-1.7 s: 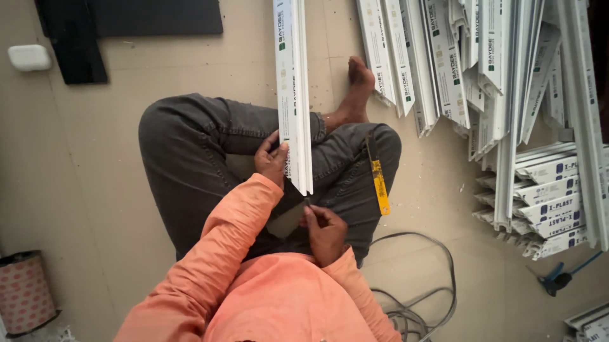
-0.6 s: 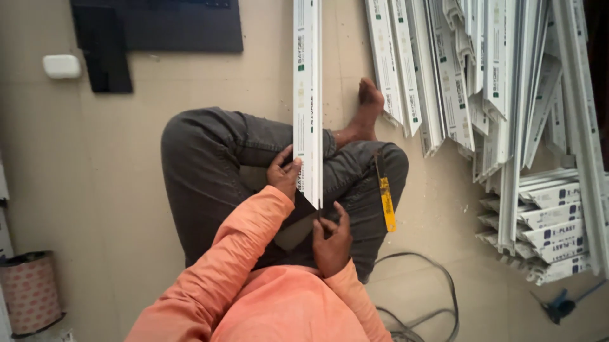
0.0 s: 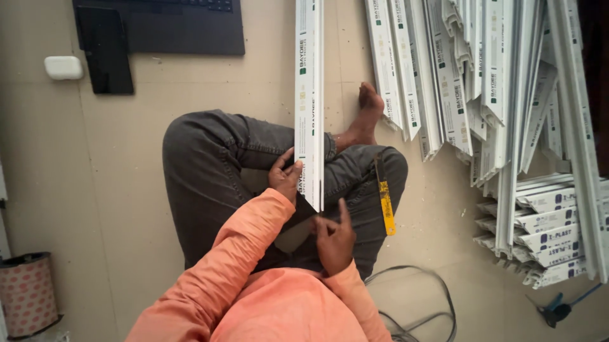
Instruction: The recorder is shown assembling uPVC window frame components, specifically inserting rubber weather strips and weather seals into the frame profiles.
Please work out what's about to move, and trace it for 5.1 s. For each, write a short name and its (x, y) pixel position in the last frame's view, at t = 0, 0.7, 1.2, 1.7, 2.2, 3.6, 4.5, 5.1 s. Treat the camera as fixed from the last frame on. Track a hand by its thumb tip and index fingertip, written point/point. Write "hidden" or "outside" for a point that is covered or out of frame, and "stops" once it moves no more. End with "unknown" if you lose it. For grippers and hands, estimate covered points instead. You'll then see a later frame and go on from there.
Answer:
white uPVC frame profile: (309, 99) (307, 92) (306, 90) (308, 85) (307, 82) stops
right hand: (320, 220)/(340, 200) (311, 219)/(311, 225) (316, 209)/(316, 210) (317, 217)/(317, 217) (316, 221)/(314, 225) (321, 216)/(320, 222) (319, 207)/(316, 211) (319, 213)/(320, 217)

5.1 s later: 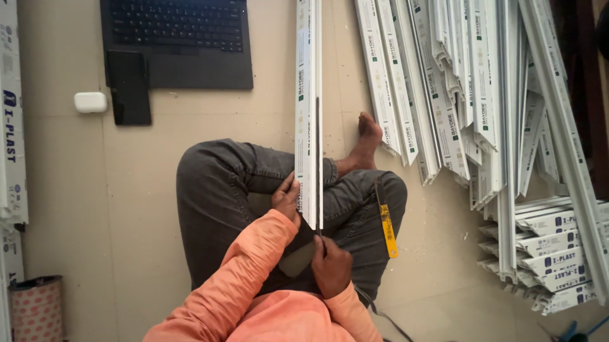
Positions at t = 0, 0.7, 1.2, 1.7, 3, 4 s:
right hand: (316, 236)/(317, 240) (316, 236)/(316, 236) (316, 238)/(315, 242) (316, 231)/(313, 238) (329, 227)/(329, 224) (319, 143)/(323, 143)

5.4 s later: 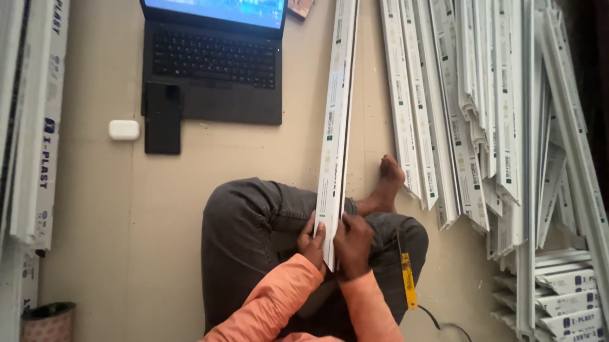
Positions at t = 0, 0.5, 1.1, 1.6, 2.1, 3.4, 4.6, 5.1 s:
white uPVC frame profile: (337, 131) (335, 132) (338, 133) (336, 133) (342, 141) (345, 155) (347, 164) (347, 164)
long dark weather seal strip: (341, 220) (337, 270) (337, 269) (336, 265) (352, 285) (349, 288) (348, 283) (347, 280)
yellow-handled saw blade: (406, 271) (406, 271) (406, 271) (406, 271) (419, 261) (372, 255) (357, 258) (356, 257)
left hand: (323, 225)/(320, 211) (321, 225)/(319, 212) (320, 222)/(319, 208) (319, 217)/(318, 204) (337, 226)/(320, 206) (336, 255)/(338, 253) (338, 251)/(340, 252) (335, 250)/(338, 251)
right hand: (339, 219)/(341, 216) (343, 142)/(344, 146) (343, 139)/(344, 143) (341, 149)/(345, 149) (410, 262)/(430, 255) (372, 255)/(366, 248) (365, 264)/(363, 257) (367, 271)/(362, 258)

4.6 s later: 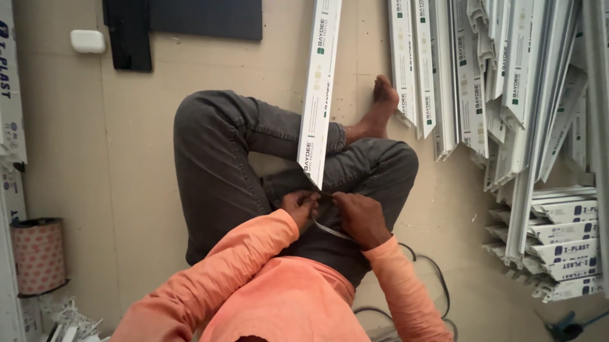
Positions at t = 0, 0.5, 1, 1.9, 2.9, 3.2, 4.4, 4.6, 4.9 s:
white uPVC frame profile: (320, 91) (320, 91) (320, 91) (333, 77) (322, 85) (325, 86) (355, 40) (361, 17) outside
long dark weather seal strip: (322, 226) (321, 224) (316, 219) (345, 216) (319, 224) (318, 221) (330, 255) stops
yellow-handled saw blade: (328, 197) (328, 198) (323, 198) (422, 197) (421, 203) stops
left hand: (316, 196)/(319, 197) (314, 195)/(318, 197) (308, 187)/(311, 187) (327, 170)/(309, 164) (298, 167)/(314, 168) (298, 164)/(314, 162) (348, 139)/(320, 124) (358, 108)/(321, 80) (355, 66)/(334, 47)
right hand: (336, 204)/(335, 197) (340, 213)/(335, 199) (337, 216)/(336, 210) (389, 198)/(397, 191) (320, 174)/(324, 176) (320, 164)/(325, 173) (379, 164)/(382, 155) (433, 155)/(435, 150) (429, 138)/(442, 135)

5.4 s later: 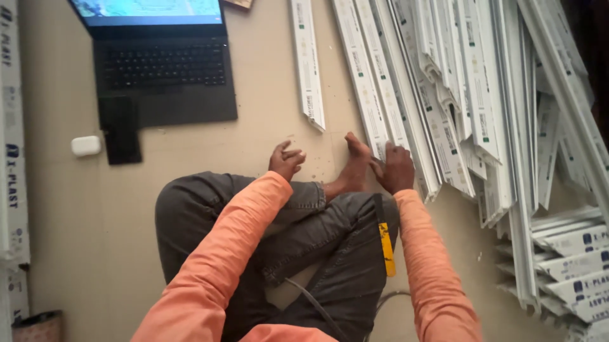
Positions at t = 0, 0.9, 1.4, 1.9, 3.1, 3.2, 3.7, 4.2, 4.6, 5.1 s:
white uPVC frame profile: (361, 80) (260, 161) (254, 155) (261, 138) (254, 120) (254, 121) (256, 126) (267, 128) stops
long dark weather seal strip: (306, 294) (306, 294) (306, 294) (306, 294) (277, 273) (280, 261) (292, 255) (304, 219) stops
left hand: (303, 154)/(289, 141) (304, 153)/(302, 143) (308, 180)/(299, 149) (308, 164)/(309, 150) (292, 152)/(300, 146) (291, 152)/(300, 146) (290, 151)/(299, 145) stops
right hand: (371, 161)/(389, 141) (333, 194)/(343, 158) (300, 230)/(314, 191) (293, 214)/(310, 183) (286, 280)/(279, 276) (286, 265)/(284, 261) (298, 264)/(296, 248) (307, 226)/(308, 218) (307, 219)/(307, 219) (308, 220)/(307, 220)

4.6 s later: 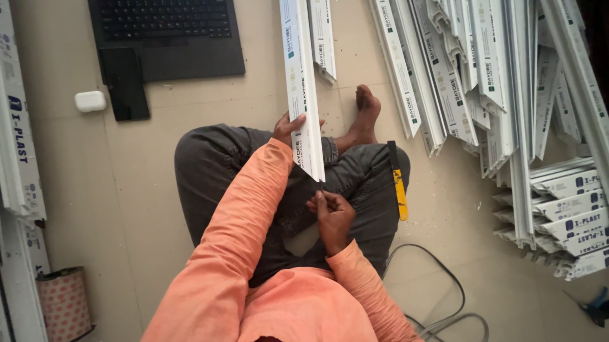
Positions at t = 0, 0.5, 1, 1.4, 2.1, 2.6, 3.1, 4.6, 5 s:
white uPVC frame profile: (301, 89) (300, 89) (306, 89) (309, 87) (308, 78) (308, 76) (307, 74) (306, 68) (307, 66)
right hand: (319, 194)/(318, 194) (320, 195)/(319, 195) (320, 189)/(325, 187) (324, 190)/(316, 195) (323, 203)/(323, 211) (323, 190)/(320, 202) (323, 187)/(321, 197) stops

